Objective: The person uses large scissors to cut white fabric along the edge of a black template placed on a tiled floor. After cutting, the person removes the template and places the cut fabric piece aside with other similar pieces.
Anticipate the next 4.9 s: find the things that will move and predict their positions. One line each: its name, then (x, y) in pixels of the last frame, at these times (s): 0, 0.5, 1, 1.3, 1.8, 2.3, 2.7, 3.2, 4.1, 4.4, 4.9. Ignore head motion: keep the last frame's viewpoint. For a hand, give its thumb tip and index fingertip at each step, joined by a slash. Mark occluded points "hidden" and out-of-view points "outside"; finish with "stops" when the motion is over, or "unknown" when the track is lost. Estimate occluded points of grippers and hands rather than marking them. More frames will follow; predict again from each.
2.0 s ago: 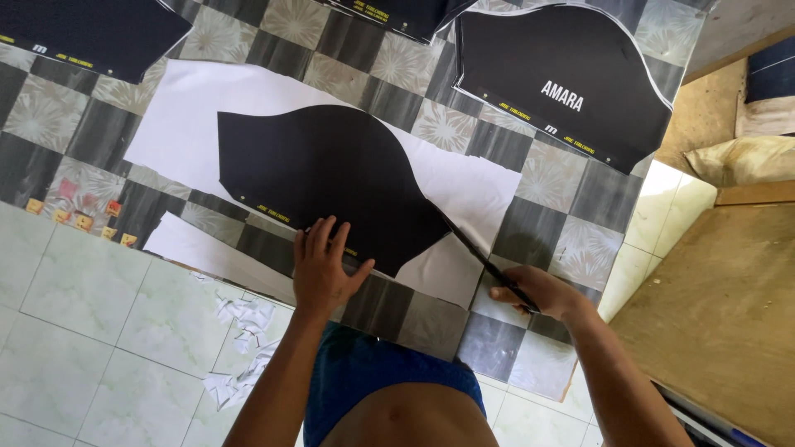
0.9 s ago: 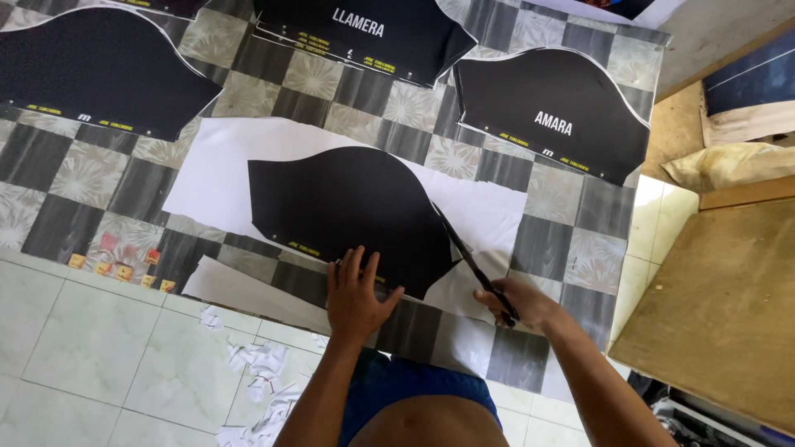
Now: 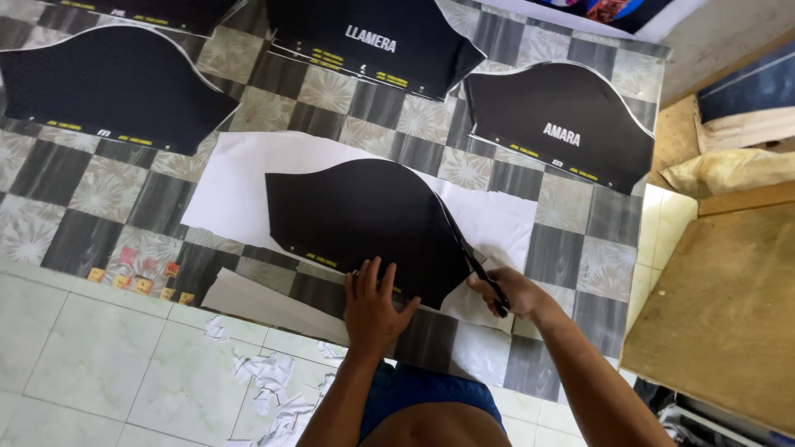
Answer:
large black scissors: (473, 263) (468, 250) (471, 240) (469, 229) (472, 220) (468, 209) (466, 205) (461, 192) (450, 170) (448, 169) (442, 162)
left hand: (420, 297)/(393, 264) (419, 299)/(392, 264) (419, 298)/(392, 263) (420, 297)/(392, 263) (416, 291)/(388, 261) (416, 291)/(388, 261) (443, 257)/(422, 232) (455, 249)/(430, 223) (452, 245)/(428, 218) stops
right hand: (465, 279)/(485, 292) (458, 262)/(477, 276) (462, 256)/(482, 264) (462, 246)/(482, 255) (465, 236)/(487, 241) (463, 226)/(486, 230) (465, 225)/(487, 224) (464, 210)/(482, 209) (463, 188)/(486, 184) (462, 187)/(483, 181) (456, 181)/(473, 175)

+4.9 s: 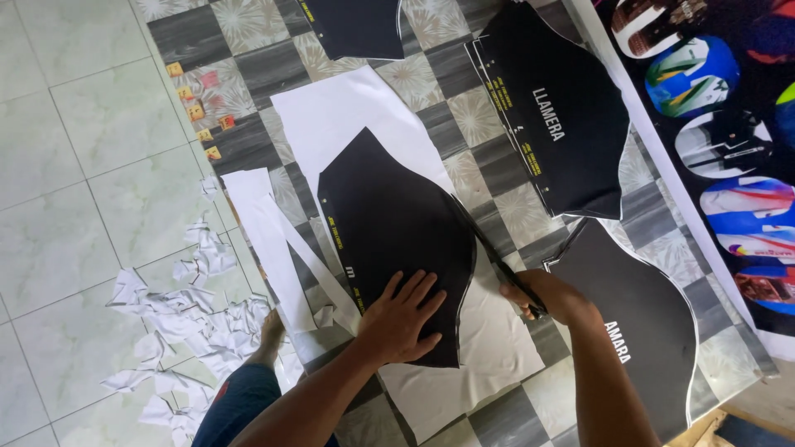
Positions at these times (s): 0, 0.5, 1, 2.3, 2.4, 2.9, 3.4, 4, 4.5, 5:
large black scissors: (503, 266) (507, 256) (507, 241) (490, 212) (489, 211) (480, 206) (462, 209) (449, 208) (431, 191) (426, 188)
right hand: (498, 291)/(516, 302) (502, 278)/(521, 288) (513, 268)/(529, 271) (502, 239)/(516, 239) (503, 237)/(519, 237) (499, 221)/(501, 229) (470, 235)/(484, 236) (442, 230)/(468, 242) (423, 213)/(452, 225) (417, 210)/(446, 219)

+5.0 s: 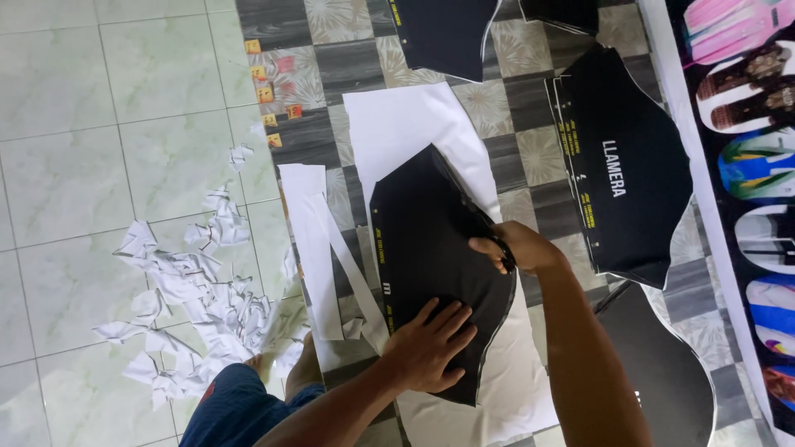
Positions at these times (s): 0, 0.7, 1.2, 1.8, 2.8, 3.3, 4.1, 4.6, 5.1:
large black scissors: (482, 221) (463, 199) (489, 235) (473, 331) (454, 394) (638, 437) (478, 404) (465, 441) outside
black sleeve-shaped fabric piece: (440, 267) (439, 264) (436, 270) (435, 276) (397, 254) (511, 229) (433, 280) (436, 286) (439, 296)
wide white fabric offcut: (511, 391) (511, 391) (511, 391) (511, 391) (511, 391) (511, 391) (511, 391) (511, 391) (508, 434)
left hand: (464, 372)/(475, 329) (464, 373)/(474, 330) (458, 370)/(469, 335) (378, 133)/(387, 127) (338, 88)/(344, 77) (432, 11)/outside (348, 150)/(348, 138) (345, 170)/(360, 143) (342, 168)/(355, 141)
right hand: (468, 241)/(495, 257) (451, 215)/(482, 239) (474, 254)/(483, 279) (456, 346)/(456, 346) (411, 391)/(415, 401) (574, 405)/(583, 411) (436, 414)/(431, 436) outside outside

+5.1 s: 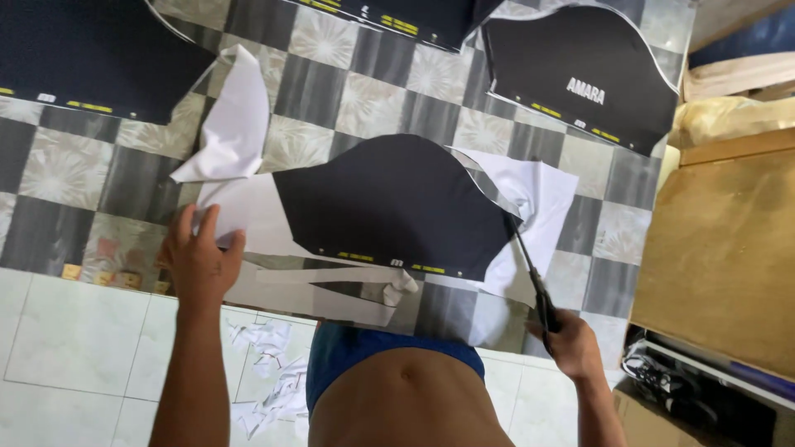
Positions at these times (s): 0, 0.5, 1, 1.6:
large black scissors: (537, 281) (584, 351) (511, 410) (361, 414)
wide white fabric offcut: (528, 217) (548, 251) hidden hidden
narrow white fabric strip: (323, 292) (323, 292) (323, 292) (308, 317)
left hand: (238, 234)/(217, 210) (251, 247)/(217, 220) (239, 233)/(213, 199) (224, 312)/(212, 266)
right hand: (529, 327)/(539, 326) (575, 391)/(596, 407) (512, 442)/(504, 442) outside

